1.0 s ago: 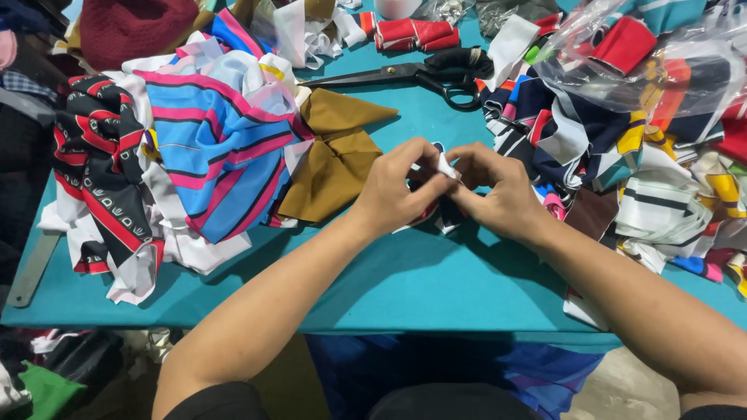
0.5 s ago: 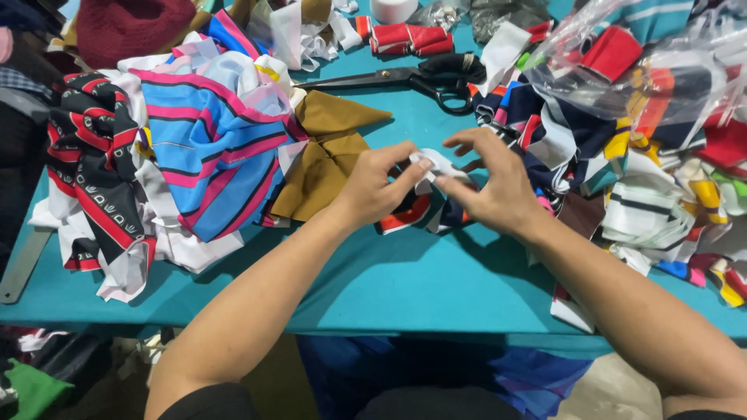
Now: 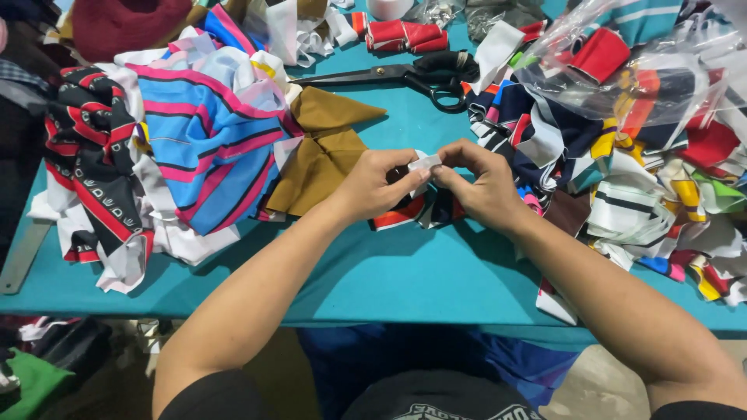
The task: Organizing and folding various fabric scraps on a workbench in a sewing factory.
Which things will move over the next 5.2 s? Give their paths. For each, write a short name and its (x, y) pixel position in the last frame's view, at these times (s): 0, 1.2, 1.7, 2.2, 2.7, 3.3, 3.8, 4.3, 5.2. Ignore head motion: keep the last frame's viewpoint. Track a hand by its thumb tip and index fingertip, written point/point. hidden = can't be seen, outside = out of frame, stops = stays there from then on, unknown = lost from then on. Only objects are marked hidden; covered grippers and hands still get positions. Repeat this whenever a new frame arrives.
bunch of mixed white and colored fabric scraps: (564, 215) (564, 215) (564, 215) (564, 215) (564, 215) (564, 215) (564, 215) (564, 215) (542, 242)
right hand: (436, 168)/(432, 160) (441, 164)/(434, 160) (437, 166)/(431, 163) (439, 164)/(433, 160) (437, 165)/(430, 161) (435, 165)/(429, 161) (442, 160)/(435, 157) (439, 167)/(429, 162) (497, 240)/(513, 213)

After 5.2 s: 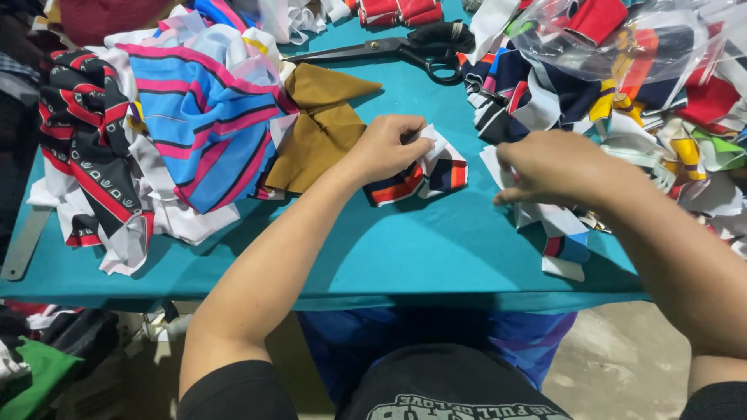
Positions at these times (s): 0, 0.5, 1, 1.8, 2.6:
bunch of mixed white and colored fabric scraps: (545, 208) (544, 207) (543, 208) (546, 210) (540, 188)
left hand: (429, 139)/(406, 148) (424, 139)/(418, 149) (423, 133)/(416, 143) (423, 137)/(414, 149) (423, 136)/(422, 130)
right hand: (500, 207)/(515, 179) (480, 176)/(503, 176) (474, 174)/(496, 174) (499, 183)/(520, 174) (492, 135)/(497, 114)

